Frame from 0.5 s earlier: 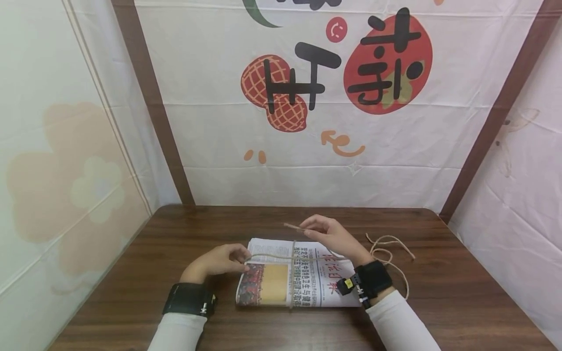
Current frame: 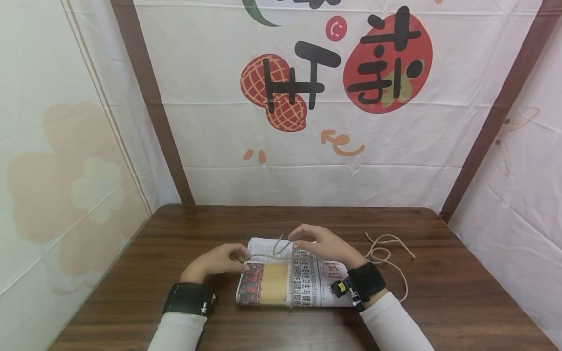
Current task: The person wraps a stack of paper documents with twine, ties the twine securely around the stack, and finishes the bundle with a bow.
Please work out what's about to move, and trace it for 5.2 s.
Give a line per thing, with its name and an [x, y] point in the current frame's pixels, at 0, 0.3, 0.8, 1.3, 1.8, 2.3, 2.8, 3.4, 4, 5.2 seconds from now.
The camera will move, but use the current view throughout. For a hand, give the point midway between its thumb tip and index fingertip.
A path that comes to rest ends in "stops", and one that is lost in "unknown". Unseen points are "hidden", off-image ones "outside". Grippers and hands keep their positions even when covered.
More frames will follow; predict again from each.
left hand: [238, 263] [241, 257] [255, 251] [269, 259] [273, 252] [264, 235] [266, 237] [268, 243] [273, 247] [294, 263]
right hand: [281, 241] [300, 240] [327, 240] [334, 240] [335, 243] [335, 244] [328, 249] [317, 259] [320, 257] [335, 248]

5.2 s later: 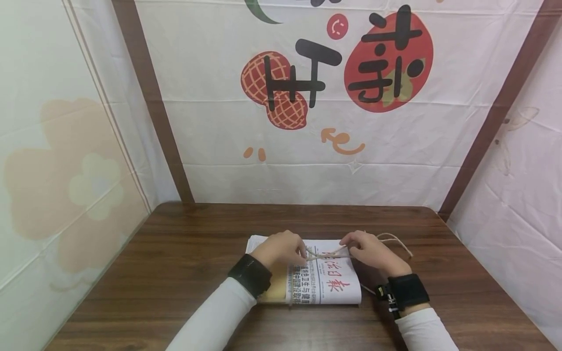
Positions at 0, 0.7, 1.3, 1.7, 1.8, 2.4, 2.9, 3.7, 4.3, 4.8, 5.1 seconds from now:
tan twine: [312, 255] [316, 258] [317, 252] [309, 248] [309, 249] [306, 247] [303, 245] stops
left hand: [294, 261] [292, 265] [301, 247] [292, 229] [291, 228] [276, 224] [251, 213] [120, 179] [204, 214] [236, 234] [277, 259]
right hand: [335, 246] [357, 237] [369, 235] [380, 232] [378, 234] [390, 232] [404, 235] [409, 237] [400, 233] [376, 223] [346, 241]

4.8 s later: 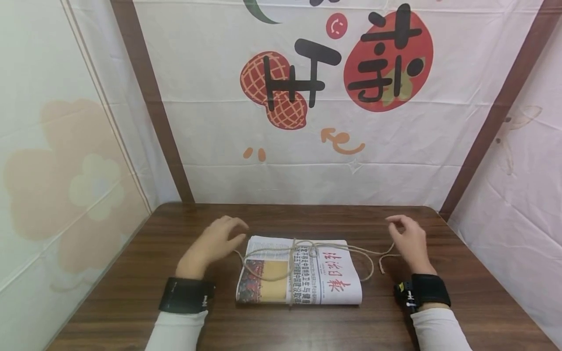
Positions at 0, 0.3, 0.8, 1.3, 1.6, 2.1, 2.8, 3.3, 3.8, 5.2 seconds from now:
tan twine: [300, 248] [300, 248] [301, 248] [300, 249] [299, 250] [296, 254] [297, 259] stops
left hand: [236, 234] [276, 259] [277, 273] [273, 261] [258, 247] [212, 215] [222, 245] [272, 265] [277, 274] [273, 295]
right hand: [376, 223] [346, 242] [343, 250] [345, 251] [345, 251] [346, 251] [346, 250] [339, 248] [335, 249] [325, 239]

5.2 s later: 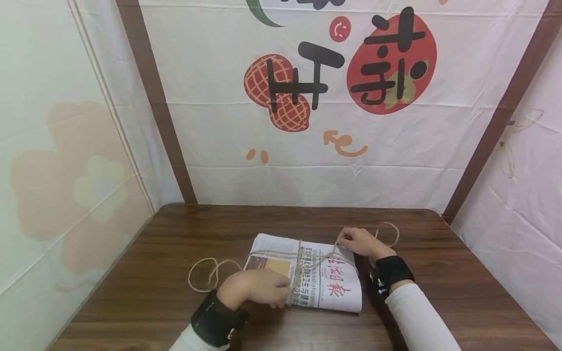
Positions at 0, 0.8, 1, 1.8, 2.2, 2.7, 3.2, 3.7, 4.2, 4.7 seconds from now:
left hand: [275, 297] [255, 261] [259, 259] [252, 256] [259, 257] [259, 251] [258, 253] [255, 254] [262, 254] [275, 249]
right hand: [327, 241] [331, 282] [328, 276] [344, 252] [336, 254] [329, 270] [325, 263] [331, 259] [324, 260] [324, 257]

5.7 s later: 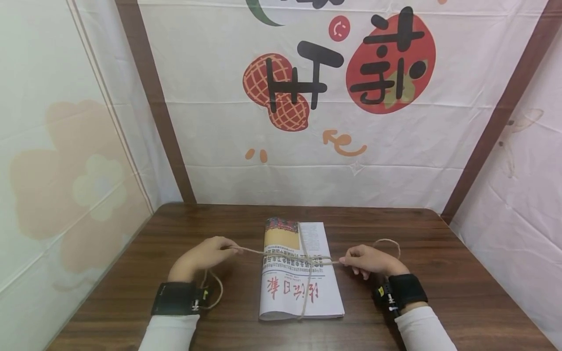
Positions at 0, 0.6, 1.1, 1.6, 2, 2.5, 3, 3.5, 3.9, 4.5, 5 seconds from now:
left hand: [229, 251] [189, 246] [168, 249] [192, 257] [225, 257] [248, 261] [255, 268] [254, 270] [254, 268] [252, 270] [236, 275]
right hand: [335, 264] [379, 255] [397, 245] [388, 247] [366, 256] [363, 266] [358, 258] [362, 236] [371, 219] [368, 215] [326, 204]

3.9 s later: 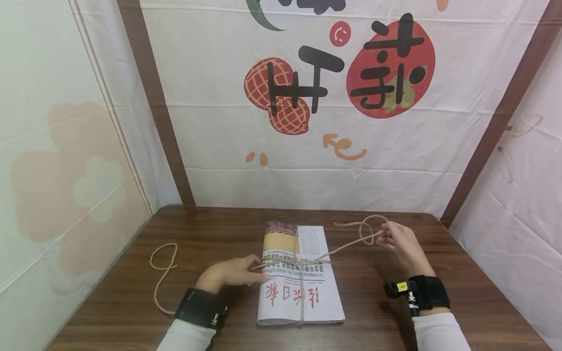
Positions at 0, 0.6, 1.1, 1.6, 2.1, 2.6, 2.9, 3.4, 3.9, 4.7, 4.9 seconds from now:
tan twine: [299, 262] [299, 262] [298, 262] [297, 260] [295, 260] [295, 259] [294, 258] [293, 258] [291, 258] stops
left hand: [253, 272] [252, 274] [235, 279] [234, 280] [235, 281] [236, 280] [236, 279] [234, 279] [212, 269] [136, 234] [149, 229]
right hand: [371, 223] [368, 219] [326, 208] [282, 210] [284, 225] [307, 252] [298, 240] [295, 248] [298, 254] stops

